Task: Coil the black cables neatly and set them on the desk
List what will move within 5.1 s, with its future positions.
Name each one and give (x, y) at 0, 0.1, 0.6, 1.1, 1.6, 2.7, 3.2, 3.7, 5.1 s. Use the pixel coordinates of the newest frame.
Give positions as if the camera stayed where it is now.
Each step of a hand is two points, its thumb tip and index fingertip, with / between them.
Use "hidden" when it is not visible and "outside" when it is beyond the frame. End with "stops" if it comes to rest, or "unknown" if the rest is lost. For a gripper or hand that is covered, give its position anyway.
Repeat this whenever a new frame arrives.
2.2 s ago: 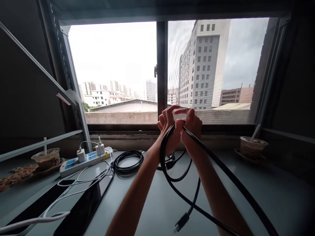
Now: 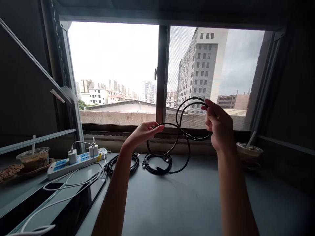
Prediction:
black HDMI cable: (179, 132) (179, 133) (179, 129) (164, 137) (201, 135) (177, 163) (186, 151) (183, 143) (178, 143)
left hand: (164, 128)/(162, 133) (167, 133)/(162, 136) (148, 109)/(146, 120) (102, 113)/(109, 127) (161, 133)/(158, 141) (121, 108)/(122, 115) (163, 112)/(167, 121) (180, 122)/(169, 121) (155, 109)/(158, 120)
right hand: (207, 108)/(206, 100) (206, 108)/(205, 100) (205, 119)/(206, 109) (212, 127)/(213, 120) (245, 121)/(255, 111) (219, 139)/(215, 136) (189, 123)/(188, 123) (186, 124)/(184, 123) (193, 115)/(197, 130)

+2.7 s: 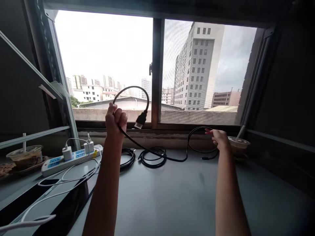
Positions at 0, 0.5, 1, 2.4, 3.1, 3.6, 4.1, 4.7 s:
black HDMI cable: (170, 156) (177, 144) (175, 137) (170, 137) (174, 128) (171, 128) (186, 108) (163, 115)
left hand: (114, 103)/(115, 110) (156, 108)/(160, 117) (172, 117)/(162, 117) (148, 104)/(151, 115) (148, 105)/(145, 119) (134, 102)/(137, 115) (165, 118)/(167, 135) (152, 110)/(150, 124)
right hand: (210, 133)/(206, 130) (180, 117)/(180, 118) (178, 119)/(176, 118) (184, 110)/(188, 124) (191, 107)/(182, 117) (178, 113)/(190, 120) (203, 101)/(212, 117) (171, 111)/(175, 112)

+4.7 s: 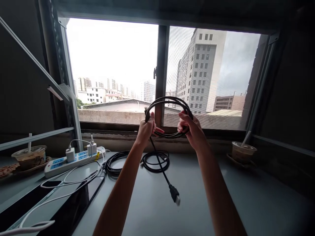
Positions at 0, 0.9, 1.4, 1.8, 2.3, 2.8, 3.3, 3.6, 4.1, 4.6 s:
black HDMI cable: (169, 118) (167, 138) (168, 141) (175, 145) (181, 128) (165, 136) (170, 131) (165, 137) (169, 137) (165, 123)
left hand: (158, 113)/(155, 127) (162, 116)/(164, 128) (165, 118)/(170, 135) (173, 117)/(177, 137) (170, 118)/(167, 131) (174, 127)/(165, 132) (170, 120)/(162, 114) (169, 122)/(165, 128) (168, 117)/(157, 131) (153, 106)/(140, 123)
right hand: (177, 115)/(181, 116) (172, 119)/(170, 118) (170, 122)/(165, 121) (175, 126)/(170, 125) (192, 114)/(190, 113) (167, 132)/(169, 134) (177, 120)/(179, 130) (171, 126)/(172, 131) (174, 122)/(173, 127) (171, 122)/(171, 119)

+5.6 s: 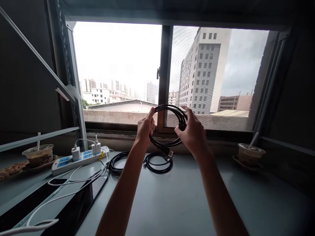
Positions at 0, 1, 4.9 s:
black HDMI cable: (167, 126) (149, 136) (159, 161)
left hand: (155, 109)/(149, 125) (153, 127)/(142, 131) (144, 155)/(138, 159)
right hand: (179, 127)/(180, 110) (159, 138)/(158, 136) unknown

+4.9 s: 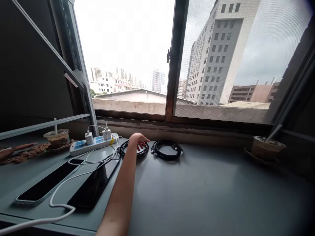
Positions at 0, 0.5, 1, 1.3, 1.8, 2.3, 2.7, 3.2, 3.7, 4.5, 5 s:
black HDMI cable: (133, 149) (133, 148) (134, 131) (135, 116) (169, 119) (189, 132) (200, 128) (200, 123) (196, 144) (187, 126) (203, 131)

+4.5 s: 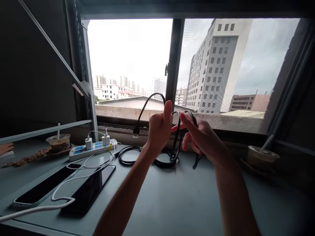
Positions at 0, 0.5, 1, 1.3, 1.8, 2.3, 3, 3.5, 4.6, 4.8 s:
black HDMI cable: (176, 134) (190, 140) (177, 137) (180, 132) (192, 134) (178, 131) (189, 115) (184, 111) (186, 119) (188, 124)
left hand: (170, 105)/(164, 129) (201, 129)/(185, 145) (209, 134)/(189, 145) (208, 131)/(191, 145) (195, 122)/(188, 113) (166, 111)/(160, 123) (179, 127)/(183, 134) (179, 121)/(182, 129) (172, 110)/(171, 118) (178, 112)/(177, 121)
right hand: (180, 115)/(176, 115) (182, 121)/(183, 115) (183, 120)/(181, 116) (185, 118)/(183, 112) (193, 115)/(189, 111) (177, 120)/(180, 106) (193, 108)/(201, 129) (181, 118)/(193, 139) (198, 108)/(202, 95) (200, 109)/(199, 103)

